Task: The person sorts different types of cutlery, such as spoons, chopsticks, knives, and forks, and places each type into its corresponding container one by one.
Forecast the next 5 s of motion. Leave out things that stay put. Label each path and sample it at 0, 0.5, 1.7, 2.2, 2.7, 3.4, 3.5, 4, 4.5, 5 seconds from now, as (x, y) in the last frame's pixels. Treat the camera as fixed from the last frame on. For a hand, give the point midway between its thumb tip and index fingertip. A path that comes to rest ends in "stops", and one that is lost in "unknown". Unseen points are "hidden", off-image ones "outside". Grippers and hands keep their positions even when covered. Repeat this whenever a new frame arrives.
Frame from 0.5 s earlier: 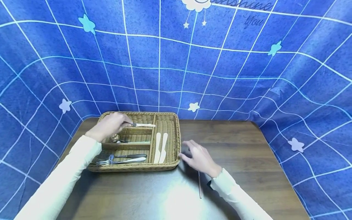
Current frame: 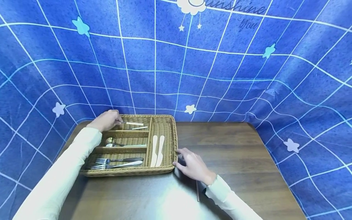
metal chopstick with pink handle: (197, 183) (197, 183) (197, 183) (198, 175) (197, 171) (187, 139) (182, 136) (177, 135) (163, 135) (147, 144)
left hand: (118, 123) (116, 128) (83, 144) (77, 151) (77, 152) (78, 153) (78, 152) (78, 152) (79, 148) (138, 143)
right hand: (171, 156) (172, 156) (192, 175) (194, 179) (198, 178) (189, 145) (185, 142) (179, 140) (167, 139) (152, 146)

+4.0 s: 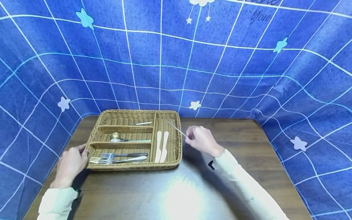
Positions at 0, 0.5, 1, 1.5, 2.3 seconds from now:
metal chopstick with pink handle: (182, 133) (169, 131) (152, 141) (153, 144) hidden
left hand: (83, 147) (84, 143) (142, 140) (145, 144) unknown
right hand: (183, 137) (172, 135) (156, 143) (155, 145) unknown

